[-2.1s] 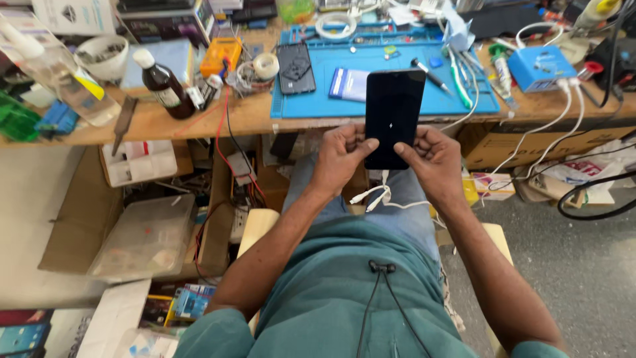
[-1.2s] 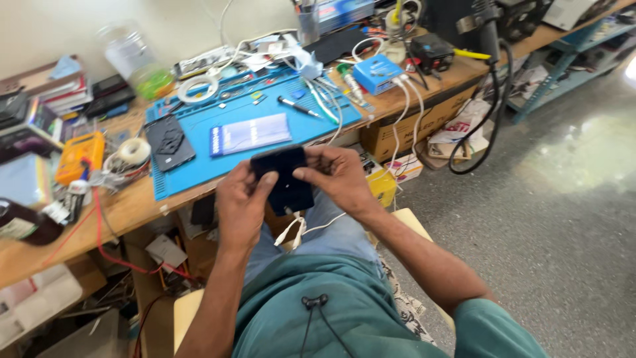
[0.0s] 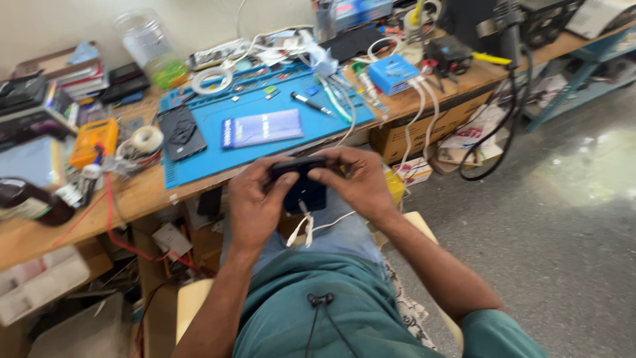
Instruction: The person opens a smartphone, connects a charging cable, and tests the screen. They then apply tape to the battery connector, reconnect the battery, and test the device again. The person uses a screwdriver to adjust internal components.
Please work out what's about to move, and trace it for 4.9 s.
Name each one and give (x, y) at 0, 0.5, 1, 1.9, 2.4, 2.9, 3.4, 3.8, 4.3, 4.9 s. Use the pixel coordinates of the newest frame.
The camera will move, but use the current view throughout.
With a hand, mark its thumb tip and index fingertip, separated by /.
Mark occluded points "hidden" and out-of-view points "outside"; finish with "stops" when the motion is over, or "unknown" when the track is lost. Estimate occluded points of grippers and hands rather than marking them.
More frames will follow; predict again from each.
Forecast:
black smartphone with exposed battery: (302, 185) (308, 176) (304, 200) (312, 257) (290, 151) (288, 143) (282, 145) (286, 146) (304, 133) (297, 141)
white multi-head charging cable: (308, 227) (311, 232) (313, 152) (320, 169) (316, 235) (312, 229) (310, 229) (312, 229) (317, 219) (311, 223)
left hand: (294, 174)/(291, 160) (300, 160)/(297, 145) (274, 216)/(269, 207) (289, 284)/(278, 279) (262, 147)/(260, 132) (262, 139)/(259, 124) (266, 131)/(267, 121) (270, 132)/(270, 118) (298, 171)/(297, 158) (290, 176)/(288, 165)
right hand: (314, 175)/(315, 158) (321, 171)/(320, 150) (316, 174)/(312, 165) (316, 200)/(315, 190) (297, 206)/(298, 195) (296, 200)/(295, 177) (293, 202)/(291, 177) (296, 196)/(294, 172) (303, 178)/(303, 157) (297, 185)/(295, 166)

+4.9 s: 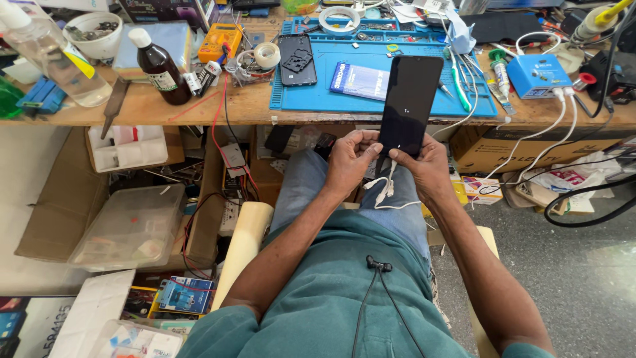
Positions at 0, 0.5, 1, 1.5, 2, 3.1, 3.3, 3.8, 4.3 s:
black smartphone with exposed battery: (408, 107) (411, 106) (408, 106) (408, 108) (400, 107) (407, 106) (406, 106) (372, 125) (372, 134)
white multi-head charging cable: (386, 192) (386, 192) (386, 192) (385, 193) (387, 189) (387, 192) (389, 192) (384, 199) (391, 206)
left hand: (387, 139)/(387, 128) (388, 142)/(390, 129) (386, 143)/(387, 130) (384, 145)/(385, 132) (377, 149)/(381, 137) (383, 146)/(386, 133) (386, 144)/(386, 128) (377, 100)/(375, 86) (376, 106)/(378, 92)
right hand: (388, 151)/(393, 133) (390, 151)/(394, 134) (388, 152)/(393, 136) (387, 153)/(391, 137) (383, 151)/(388, 133) (386, 151)/(390, 134) (386, 154)/(391, 137) (373, 171)/(378, 155) (401, 141)/(396, 137)

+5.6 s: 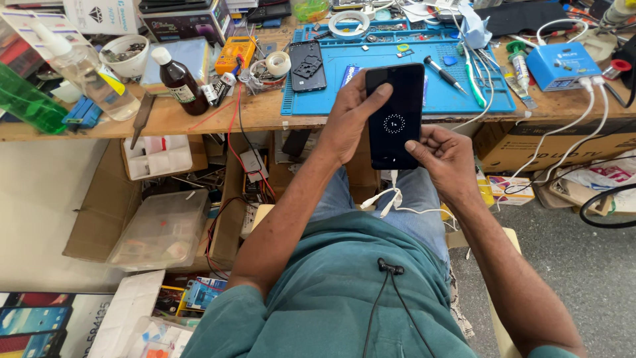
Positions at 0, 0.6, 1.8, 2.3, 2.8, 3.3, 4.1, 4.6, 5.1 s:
black smartphone with exposed battery: (395, 117) (408, 108) (395, 54) (362, 38) (370, 36) (366, 38) (350, 16) stops
white multi-head charging cable: (396, 200) (404, 196) (426, 35) (391, 11) (408, 20) (420, 25) stops
black plastic motherboard cover: (307, 66) (307, 66) (307, 66) (307, 66) (307, 66) (307, 66) (315, 62) (343, 72) (354, 61)
left hand: (386, 85)/(393, 71) (399, 140)/(401, 125) (332, 94)/(326, 60) (358, 121)/(359, 83) (362, 123)/(362, 91) (357, 128)/(357, 92) (310, 73)/(312, 62) (333, 70)/(336, 60) (348, 69)/(345, 54)
right hand: (409, 145)/(407, 133) (423, 139)/(422, 125) (442, 119)/(449, 81) (418, 111)/(418, 72) (449, 115)/(438, 105) (454, 122)/(444, 104) (380, 75)/(373, 60) (357, 86)/(357, 68) (368, 71)/(372, 52)

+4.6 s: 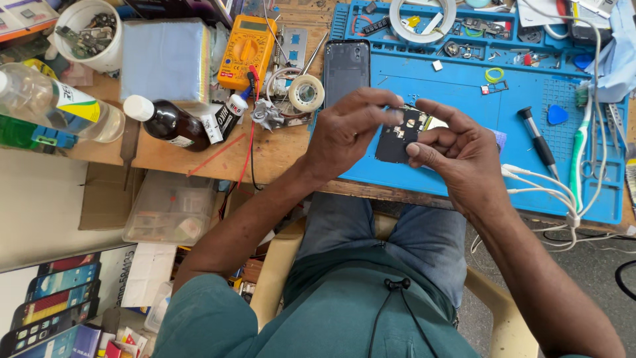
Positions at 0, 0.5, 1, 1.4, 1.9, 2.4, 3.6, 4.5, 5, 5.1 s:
black smartphone with exposed battery: (437, 134) (437, 134) (431, 147) (429, 147) (430, 151) (432, 146) (434, 139) (438, 146) (444, 140) (443, 140)
black plastic motherboard cover: (399, 135) (419, 116) (412, 124) (405, 127) (405, 129) (408, 130) (407, 133) (410, 132) (409, 123) (409, 123)
black precision screwdriver: (539, 142) (539, 142) (539, 142) (539, 142) (539, 142) (539, 142) (539, 142) (539, 142) (528, 128) (533, 129)
left hand: (385, 121)/(393, 116) (407, 125)/(408, 95) (383, 146)/(389, 121) (389, 152)/(392, 126) (394, 152)/(394, 132) (390, 149)/(393, 136) (395, 141)/(408, 117) (394, 144)/(409, 114) (405, 188)/(411, 135) (407, 189)/(411, 133)
right hand: (413, 148)/(418, 107) (435, 122)/(447, 90) (420, 115)/(407, 97) (410, 115)/(396, 99) (408, 134)/(398, 102) (413, 134)/(421, 109) (412, 154)/(426, 124) (411, 151)/(427, 109) (526, 145)/(538, 124) (534, 140)/(539, 114)

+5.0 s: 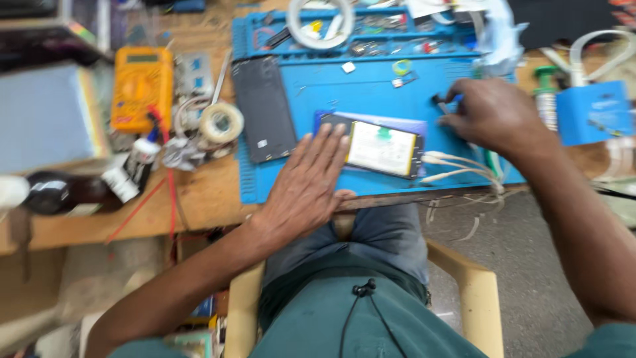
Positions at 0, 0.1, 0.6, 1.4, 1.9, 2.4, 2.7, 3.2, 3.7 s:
black precision screwdriver: (444, 108) (447, 109) (364, 67) (389, 89) (385, 102) (384, 104) (369, 114) (323, 130) (330, 127)
left hand: (351, 191)/(343, 138) (353, 192)/(343, 136) (358, 192)/(344, 136) (354, 190)/(343, 143) (353, 190)/(345, 145) (354, 190)/(344, 145) (352, 189)/(345, 145) (343, 184)/(345, 146) (339, 183)/(345, 143)
right hand: (447, 123)/(452, 101) (452, 116)/(450, 92) (382, 59)/(409, 17) (408, 88)/(437, 44) (398, 99)/(429, 61) (399, 102)/(429, 64) (386, 109)/(412, 75) (350, 127)/(347, 91) (350, 119)/(349, 85)

